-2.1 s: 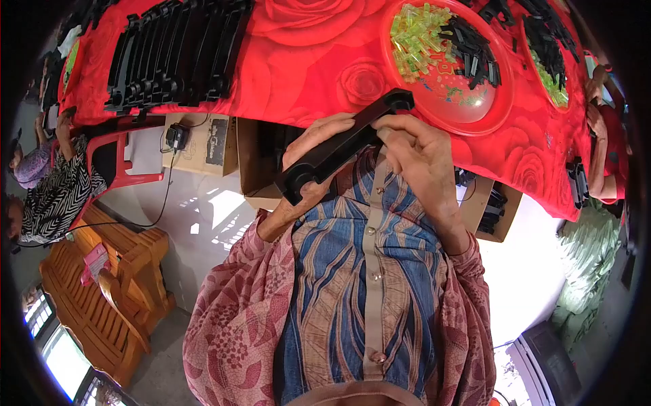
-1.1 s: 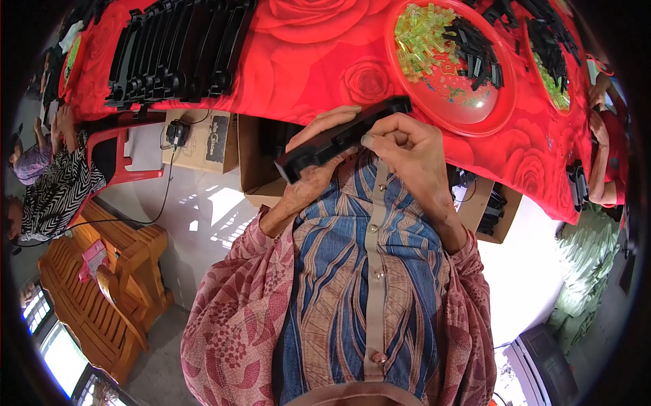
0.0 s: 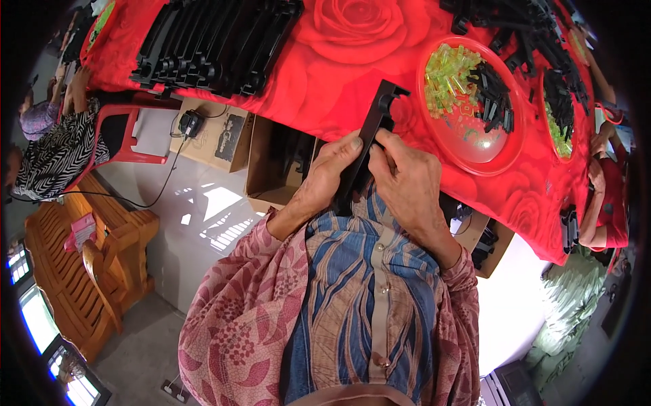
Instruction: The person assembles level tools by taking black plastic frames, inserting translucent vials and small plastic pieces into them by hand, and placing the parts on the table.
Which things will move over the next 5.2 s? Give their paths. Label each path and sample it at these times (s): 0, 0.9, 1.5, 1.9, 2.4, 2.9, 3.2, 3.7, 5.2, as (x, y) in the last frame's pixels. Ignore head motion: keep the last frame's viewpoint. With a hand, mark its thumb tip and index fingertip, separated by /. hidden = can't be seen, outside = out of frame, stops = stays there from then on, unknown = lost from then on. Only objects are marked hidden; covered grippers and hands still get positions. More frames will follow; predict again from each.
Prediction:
black plastic level frame: (366, 147) (377, 154) (359, 142) (360, 146) (358, 141) (266, 115) (158, 56) (163, 37) (162, 28)
left hand: (354, 135)/(377, 137) (375, 145)/(389, 137) (345, 120)/(370, 120) (345, 121)/(378, 131) (356, 141)/(373, 142) (245, 99)/(275, 96) (169, 61)/(159, 48) (161, 27)/(147, 25) outside
right hand: (376, 150)/(377, 134) (386, 152)/(387, 148) (415, 140)/(419, 136) (408, 146)/(411, 142) (414, 149)/(415, 146) (413, 152)/(414, 150) (405, 155)/(406, 154) (398, 156)/(400, 154) (386, 166)/(391, 162)

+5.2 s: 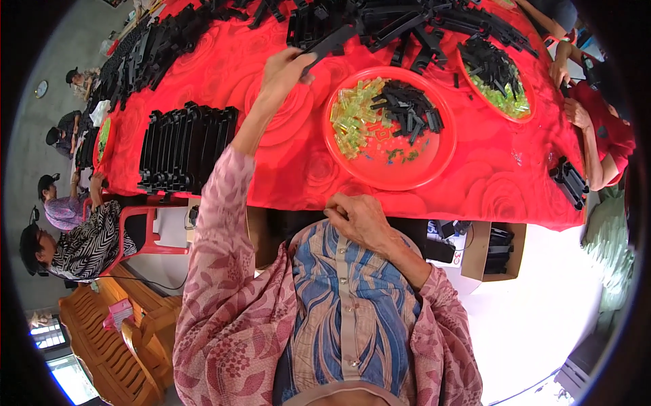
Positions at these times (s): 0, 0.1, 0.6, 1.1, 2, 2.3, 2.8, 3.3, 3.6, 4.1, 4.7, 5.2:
black plastic level frame: (323, 48) (312, 62) (322, 179) (318, 189) (314, 191) (319, 187) (323, 189) (333, 189) stops
translucent yellow-green vial: hidden hidden hidden hidden hidden hidden (366, 158) (333, 188) (333, 189) (332, 191) hidden hidden
left hand: (311, 55)/(310, 60) (291, 87)/(293, 83) (296, 200)/(286, 178) (296, 193)/(306, 169) (295, 185)/(317, 171) (301, 181)/(321, 166) (308, 186)/(321, 177) (318, 193)/(331, 183) (319, 193)/(335, 186) (322, 197)/(333, 188) (321, 197)/(332, 193) (321, 196)/(331, 195)
right hand: (329, 214)/(334, 209) (331, 212)/(332, 206) (366, 196)/(397, 136) (368, 214)/(378, 190) (369, 148)/(370, 139) (366, 147)/(369, 141) (371, 157)/(368, 149) (347, 189)/(348, 176) (343, 187)/(345, 179) (337, 189)/(337, 183) stops

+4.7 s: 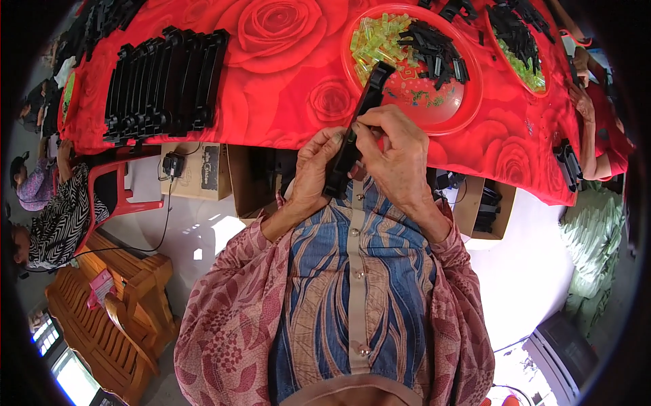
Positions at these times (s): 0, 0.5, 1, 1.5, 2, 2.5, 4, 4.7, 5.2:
black plastic level frame: (355, 130) (353, 130) (351, 127) (349, 128) (350, 126) (353, 126) (347, 129) (303, 109) (317, 121)
translucent yellow-green vial: hidden hidden hidden hidden hidden hidden hidden (303, 109) (320, 124)
left hand: (333, 135)/(345, 131) (335, 134)/(345, 134) (347, 145)/(341, 131) (347, 145)/(340, 133) (347, 141)/(341, 132) (341, 152)/(332, 107) (341, 156)/(334, 112) (288, 116)/(317, 98) (329, 140)/(337, 106)
right hand: (363, 129)/(366, 122) (360, 128)/(364, 122) (367, 136)/(361, 114) (357, 142)/(355, 116) (364, 131)/(387, 88) (352, 129)/(368, 90) (347, 126)/(356, 101) (331, 156)/(342, 128) (351, 143)/(353, 128)

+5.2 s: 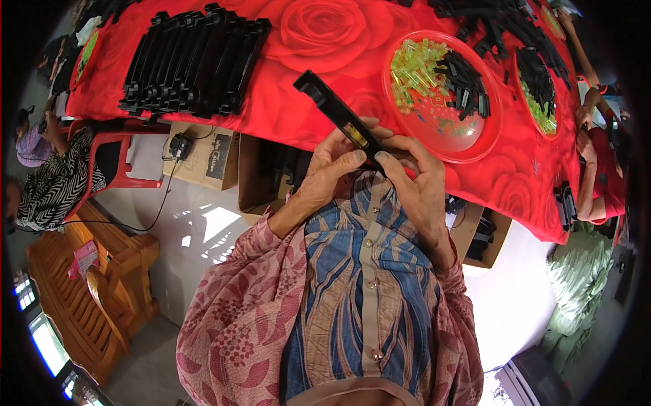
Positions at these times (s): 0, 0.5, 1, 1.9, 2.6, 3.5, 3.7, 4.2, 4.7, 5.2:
black plastic level frame: (352, 130) (354, 151) (364, 172) (373, 164) (365, 146) (361, 152) (365, 162) (368, 193) (383, 187) (406, 146)
translucent yellow-green vial: (354, 133) (360, 158) (370, 179) (376, 167) hidden (368, 155) hidden hidden hidden hidden
small black plastic clip: hidden hidden hidden (483, 104) (446, 129) (399, 159) (395, 167) (403, 166) (413, 164) (422, 162)
left hand: (362, 150)/(372, 119) (363, 180)/(368, 147) (374, 197)/(381, 171) (372, 178)/(376, 151) (358, 154)/(364, 135) (367, 165)/(374, 144) (362, 168)/(384, 154) (360, 188)/(383, 174) (366, 211)/(390, 179) (386, 174)/(400, 147)
right hand: (381, 157)/(384, 143) (375, 169)/(376, 156) (384, 187)/(386, 171) (472, 117)/(478, 114) (456, 124)/(455, 112) (418, 162)/(414, 149) (412, 175)/(408, 160) (411, 188)/(411, 179) (422, 184)/(428, 170) (433, 164)/(439, 152)

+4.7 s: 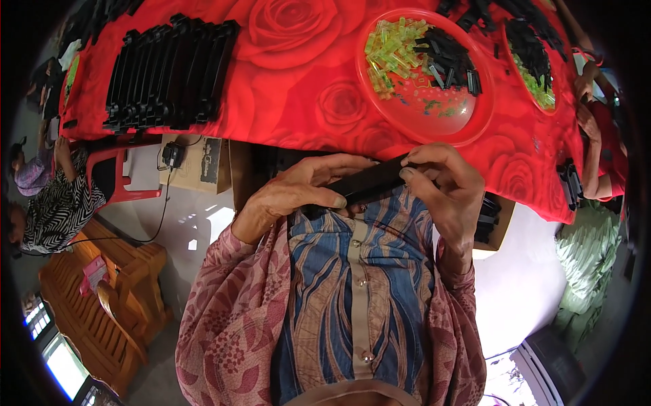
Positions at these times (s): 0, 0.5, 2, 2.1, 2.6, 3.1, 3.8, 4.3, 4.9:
black plastic level frame: (364, 182) (386, 135) (380, 145) stops
small black plastic clip: (393, 155) (403, 152) (375, 157) (375, 157) (372, 154) (369, 155) (366, 154) (365, 154) (366, 159)
left hand: (346, 209)/(374, 171) (365, 168)/(382, 136) (362, 170)/(379, 160) (361, 170)/(376, 160) (351, 170)/(366, 152) (352, 169)/(368, 153) (347, 171)/(364, 149) (351, 171)/(367, 150) (356, 169)/(370, 154)
right hand: (407, 175)/(411, 159) (416, 153)/(420, 139) (396, 145)/(401, 147) (396, 145)/(400, 146) (391, 143)/(399, 142) (390, 145)/(394, 147) (386, 144)/(394, 145) (386, 146)/(393, 146) (383, 147)/(389, 147)

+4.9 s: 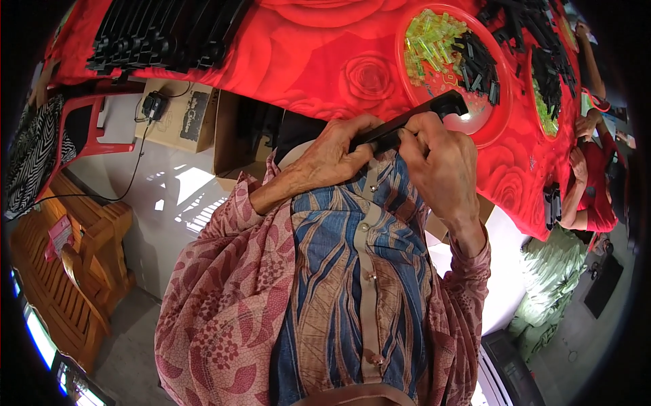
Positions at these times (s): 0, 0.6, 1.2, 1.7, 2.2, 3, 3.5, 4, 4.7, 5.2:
black plastic level frame: (396, 130) (389, 127) (385, 120) (389, 120) (388, 113) (378, 159) (374, 164) (374, 166) stops
left hand: (369, 148)/(385, 135) (377, 140)/(379, 132) (369, 136)/(372, 125) (367, 137)/(372, 121) (369, 133)/(371, 121) (364, 161)/(365, 157) (363, 169)/(364, 162) (362, 167)/(363, 162) (361, 170)/(360, 162) (360, 170)/(358, 159)
right hand: (407, 133)/(414, 134) (403, 130)/(410, 130) (394, 128)/(403, 129) (401, 127)/(409, 128) (425, 125)/(431, 113) (406, 162)/(402, 148) (397, 166)/(399, 159) (395, 172)/(395, 162) (396, 174)/(396, 164) (389, 174)/(396, 164)

